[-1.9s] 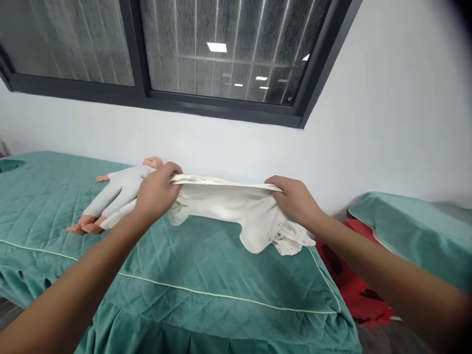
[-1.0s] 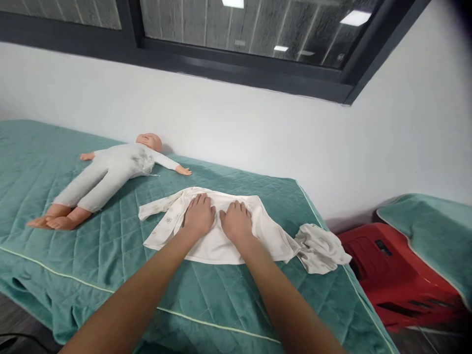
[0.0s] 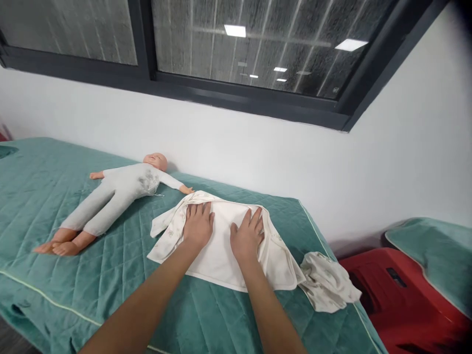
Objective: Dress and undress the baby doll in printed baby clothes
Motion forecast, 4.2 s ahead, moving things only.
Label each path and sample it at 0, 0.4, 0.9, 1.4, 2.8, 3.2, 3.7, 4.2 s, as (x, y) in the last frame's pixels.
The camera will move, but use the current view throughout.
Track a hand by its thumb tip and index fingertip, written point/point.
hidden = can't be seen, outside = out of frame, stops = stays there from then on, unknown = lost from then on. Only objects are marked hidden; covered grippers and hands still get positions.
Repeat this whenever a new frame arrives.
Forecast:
white printed baby shirt: (223, 239) (227, 225) (227, 226) (226, 225) (224, 225) (228, 224) (227, 225) (232, 225)
left hand: (212, 213)/(210, 201) (219, 202)/(215, 195) (218, 202)/(213, 196) (221, 214)/(214, 205) (171, 220)/(165, 211) (183, 204)/(180, 196) (171, 197)/(170, 189) (181, 220)/(185, 210)
right hand: (238, 224)/(250, 210) (237, 210)/(250, 201) (239, 210)/(249, 202) (235, 213)/(243, 204) (230, 272)/(235, 250) (203, 205)/(216, 197) (205, 202)/(207, 196) (213, 201)/(216, 195)

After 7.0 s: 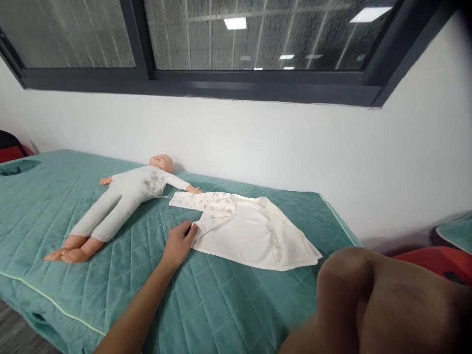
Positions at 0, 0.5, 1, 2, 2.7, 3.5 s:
white printed baby shirt: (243, 229) (244, 229) (242, 230) (237, 224) (229, 226) (243, 232)
left hand: (197, 224)/(196, 234) (196, 223)/(196, 234) (195, 223)/(197, 224) (217, 222)/(216, 231) (204, 222)/(209, 220) (241, 218)/(242, 211)

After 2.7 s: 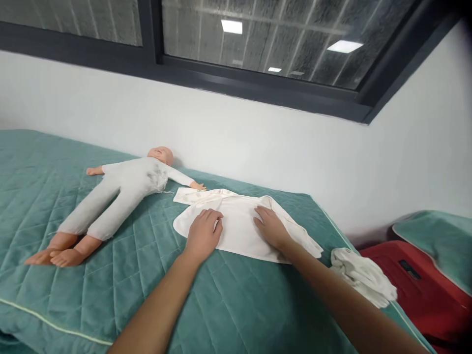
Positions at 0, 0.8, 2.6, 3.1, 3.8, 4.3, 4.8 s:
white printed baby shirt: (240, 224) (249, 230) (240, 222) (243, 224) stops
left hand: (218, 220)/(222, 218) (249, 216)/(248, 209) (258, 203)/(261, 211) (276, 221)/(272, 211) (282, 226)/(279, 203) (279, 225)/(276, 214) (273, 213)/(271, 201)
right hand: (255, 218)/(252, 210) (294, 215)/(293, 217) (289, 220)/(284, 210) (294, 219)/(294, 213) (283, 217)/(278, 215) (303, 224)/(303, 215) (308, 229)/(301, 210)

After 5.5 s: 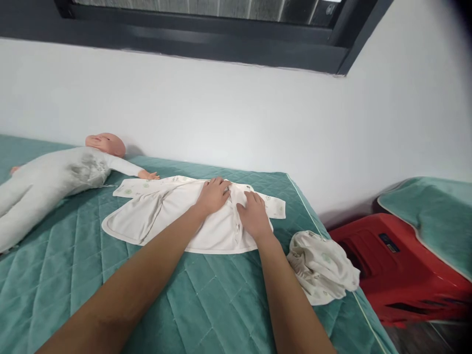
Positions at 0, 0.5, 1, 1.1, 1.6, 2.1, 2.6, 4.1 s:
white printed baby shirt: (198, 212) (198, 210) (208, 211) (207, 212) (205, 214) (204, 210) stops
left hand: (230, 190)/(232, 184) (217, 188)/(221, 186) (206, 182)/(212, 179) (206, 182)/(211, 179) (202, 190)/(201, 184) (192, 184)/(192, 179) (191, 190)/(190, 183) (184, 265)/(200, 240)
right hand: (240, 204)/(244, 192) (186, 217)/(186, 195) unknown

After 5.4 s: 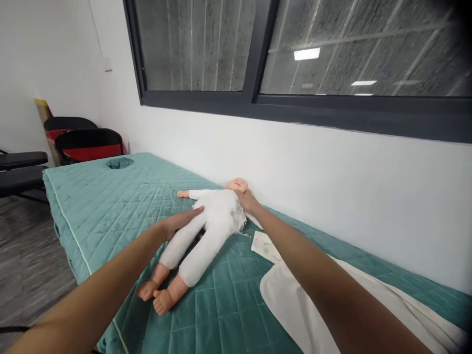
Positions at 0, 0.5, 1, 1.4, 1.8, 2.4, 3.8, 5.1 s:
white printed baby shirt: (324, 300) (324, 300) (324, 300) (318, 323) (299, 317) (311, 323) (315, 318) (356, 313)
baby doll with white cloth body: (214, 216) (273, 244) (371, 322) (381, 341) (391, 346) outside (409, 351) outside
left hand: (204, 207)/(207, 223) (265, 236)/(264, 242) unknown

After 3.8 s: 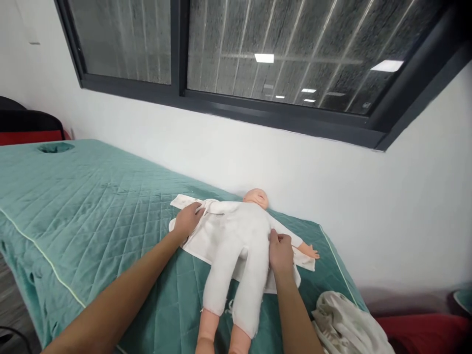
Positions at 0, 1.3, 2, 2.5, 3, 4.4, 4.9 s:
white printed baby shirt: (218, 241) (234, 228) (235, 232) (232, 226) (229, 228) (230, 234) (228, 234)
baby doll with white cloth body: (245, 234) (236, 235) (227, 235) stops
left hand: (203, 208)/(202, 205) (240, 230)/(243, 227) (221, 240)/(217, 248) (275, 235)/(277, 233) (279, 228)/(283, 228) (268, 232)/(268, 233) (253, 217)/(254, 213)
right hand: (273, 229)/(274, 234) (248, 224)/(252, 215) (247, 223)/(252, 216) (243, 226)/(242, 216) (254, 233)/(248, 222) (290, 222)/(280, 221) (257, 216)/(257, 204)

